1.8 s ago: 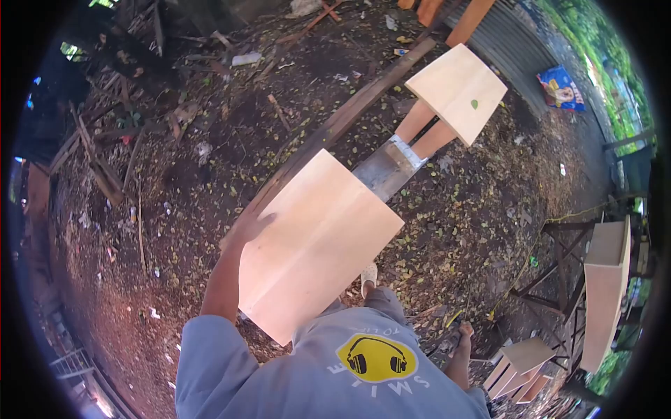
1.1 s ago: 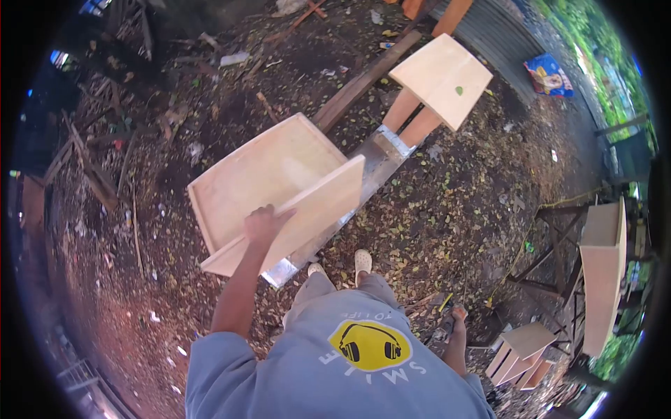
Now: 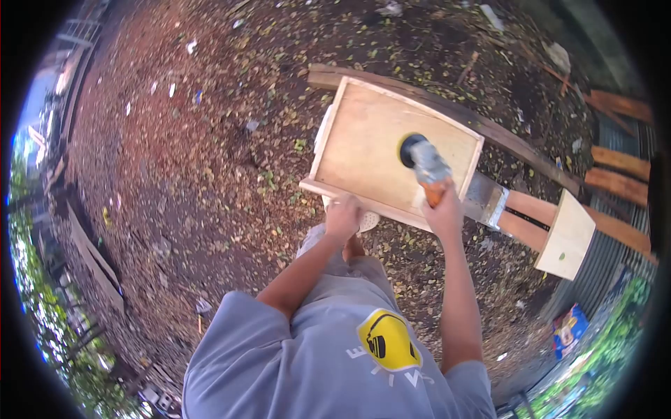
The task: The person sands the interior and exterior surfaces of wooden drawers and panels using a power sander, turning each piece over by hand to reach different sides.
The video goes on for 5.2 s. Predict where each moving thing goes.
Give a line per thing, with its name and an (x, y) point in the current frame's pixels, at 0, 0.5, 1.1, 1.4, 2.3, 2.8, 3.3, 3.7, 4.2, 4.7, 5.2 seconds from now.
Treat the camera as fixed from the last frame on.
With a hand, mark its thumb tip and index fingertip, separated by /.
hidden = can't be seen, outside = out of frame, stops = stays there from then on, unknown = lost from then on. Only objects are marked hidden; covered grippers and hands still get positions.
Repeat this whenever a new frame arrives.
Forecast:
orange and grey power sander: (431, 180) (334, 175) (348, 116) (358, 85) (349, 109) (313, 166) (344, 74) (419, 101) (503, 152) (484, 218) (473, 224)
left hand: (360, 206)/(352, 203) (295, 190)/(315, 192) (299, 178)/(300, 183) (299, 178)/(301, 182) (297, 177)/(302, 185) (297, 182)/(313, 180) (310, 178)/(316, 181) (309, 178)/(314, 182) (307, 178)/(309, 183) (299, 179)/(300, 184) (313, 178)/(310, 180)
right hand: (428, 200)/(444, 180) (347, 186)/(344, 161) (357, 135)/(362, 116) (360, 105)/(371, 88) (353, 130)/(364, 110) (329, 165)/(326, 150) (347, 91)/(359, 80) (416, 115)/(432, 108) (493, 158)/(508, 163) (477, 231)/(490, 219) (478, 233)/(486, 217)

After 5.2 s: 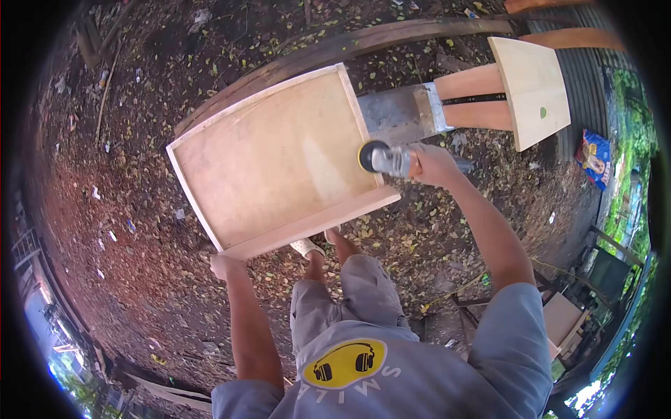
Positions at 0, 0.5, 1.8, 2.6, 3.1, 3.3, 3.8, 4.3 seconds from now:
light wooden drawer: (281, 162) (280, 163) (278, 161) (277, 164) (275, 166) (267, 172) stops
orange and grey power sander: (405, 163) (379, 71) (376, 87) (407, 171) (371, 101) (325, 83) (167, 153) (277, 100)
right hand: (419, 168)/(414, 144) (385, 88)/(393, 67) (383, 108)/(394, 86) (398, 177)/(398, 180) (355, 118)/(373, 111) (315, 105)/(340, 92) (177, 173)/(182, 153) (274, 124)/(296, 106)

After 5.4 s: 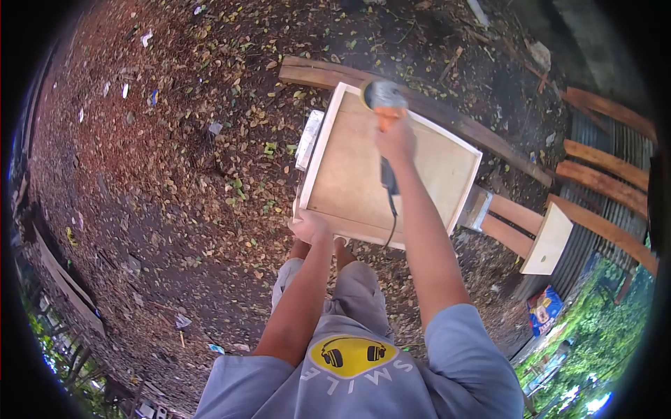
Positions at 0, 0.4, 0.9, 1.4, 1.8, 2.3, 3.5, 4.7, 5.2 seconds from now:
light wooden drawer: (386, 170) (380, 172) (399, 178) (401, 178) (436, 210) (437, 191) (458, 159) (418, 184) (417, 183)
orange and grey power sander: (388, 112) (468, 159) (500, 226) (450, 307) (435, 314) (448, 307) (446, 300) (485, 263) (468, 126)
left hand: (298, 212)/(293, 219) (299, 211)/(296, 217) (343, 244)/(330, 227) (389, 242)/(386, 234) (430, 258)/(415, 233) (474, 150)/(451, 124) (430, 209)/(462, 194) (373, 169)/(377, 141) (378, 164)/(373, 142)
right hand: (379, 130)/(393, 124) (457, 168)/(474, 168) (491, 227)/(502, 229) (443, 308)/(446, 309) (430, 312)/(432, 314) (445, 305)/(442, 308) (442, 300)/(440, 301) (473, 267)/(482, 262) (456, 138)/(468, 142)

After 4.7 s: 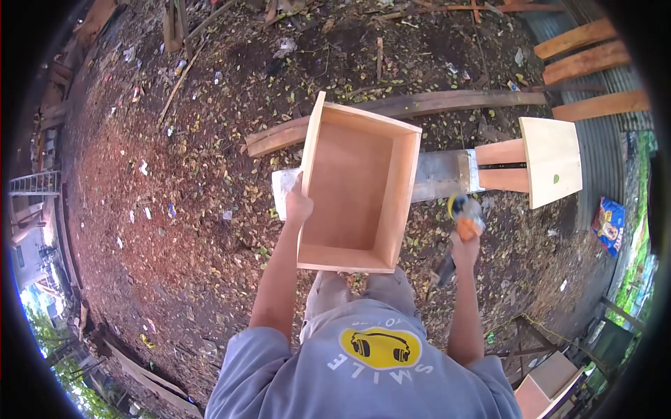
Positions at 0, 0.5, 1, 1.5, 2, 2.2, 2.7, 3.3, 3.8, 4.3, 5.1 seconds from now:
light wooden drawer: (353, 189) (352, 188) (351, 190) (353, 188) (354, 189) (354, 187) (355, 186) (355, 186) (356, 201) (352, 204) (359, 191)
orange and grey power sander: (467, 223) (356, 119) (363, 120) (429, 146) (437, 148) (439, 145) (434, 141) (441, 146) (433, 182) (417, 268) (442, 147)
left hand: (306, 198)/(302, 176) (307, 192)/(299, 178) (307, 191)/(302, 179) (306, 191)/(299, 180) (304, 192)/(298, 181) (304, 191)/(298, 180) (305, 191)/(298, 180) (304, 190)/(299, 181) (307, 177)/(293, 181) (305, 175)/(288, 174) (303, 178)/(289, 182)
right hand: (453, 233)/(465, 223) (350, 136)/(367, 130) (356, 137)/(375, 133) (417, 155)/(434, 157) (427, 156)/(443, 159) (426, 153)/(443, 156) (426, 152)/(442, 153) (434, 160)/(448, 152) (430, 200)/(440, 183) (422, 277)/(425, 258) (443, 162)/(451, 147)

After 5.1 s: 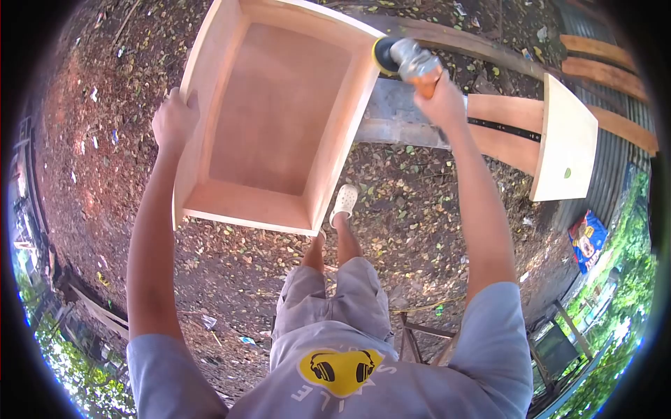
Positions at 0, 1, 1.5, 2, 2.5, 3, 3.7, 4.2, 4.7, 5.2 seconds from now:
light wooden drawer: (278, 113) (236, 160) (244, 175) (239, 171) (241, 170) (238, 169) (253, 167) (247, 148) (256, 101) (261, 93)
orange and grey power sander: (421, 71) (261, 259) (262, 257) (308, 262) (209, 245) (270, 260) (304, 264) (349, 230) (418, 71) outside
left hand: (193, 92)/(178, 99) (199, 90)/(192, 87) (200, 92)/(195, 86) (200, 92)/(195, 86) (200, 90)/(196, 86) (197, 90)/(193, 87) (196, 87)/(190, 84) (197, 90)/(189, 93) (197, 93)/(183, 101) (197, 98)/(185, 104)
right hand: (418, 93)/(436, 74) (252, 274)/(272, 263) (250, 268)/(270, 267) (287, 268)/(309, 272) (208, 264)/(229, 259) (254, 272)/(275, 271) (287, 266)/(308, 270) (333, 239)/(338, 229) (400, 77)/(400, 82) outside

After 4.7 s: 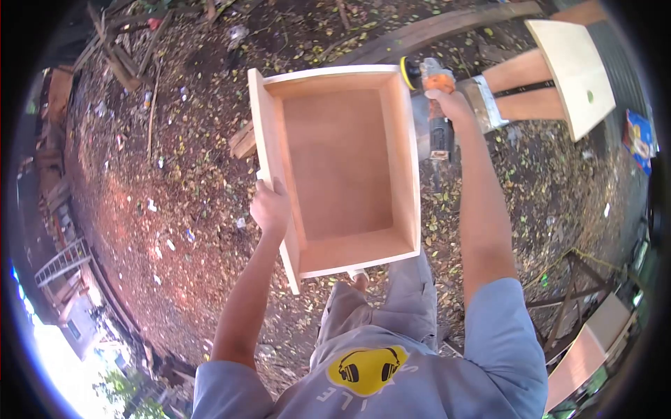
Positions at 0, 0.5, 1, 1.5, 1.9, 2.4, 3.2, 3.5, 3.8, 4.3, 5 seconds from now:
light wooden drawer: (335, 170) (335, 161) (335, 161) (330, 173) (327, 184) (332, 198) (328, 205) (330, 199) (328, 192) (330, 176) (332, 173)
orange and grey power sander: (437, 84) (322, 53) (447, 64) (296, 69) (297, 150) (328, 293) (352, 294) (365, 280) (422, 267) (427, 171) (425, 197)
left hand: (276, 179)/(265, 188) (277, 182)/(267, 190) (272, 178)/(271, 191) (266, 178)/(272, 188) (249, 198)/(270, 194) (233, 242)/(260, 240) (269, 198)/(273, 201) (286, 205)/(274, 202) (287, 203)/(276, 200) (285, 204)/(274, 201) (285, 205)/(277, 208)
right hand: (427, 96)/(429, 100) (330, 67)/(331, 60) (438, 77)/(443, 72) (289, 90)/(308, 75) (291, 174)/(308, 151) (322, 310)/(335, 290) (350, 311)/(368, 298) (367, 299)/(384, 285) (426, 285)/(438, 263) (444, 184)/(443, 158) (445, 210)/(442, 181)

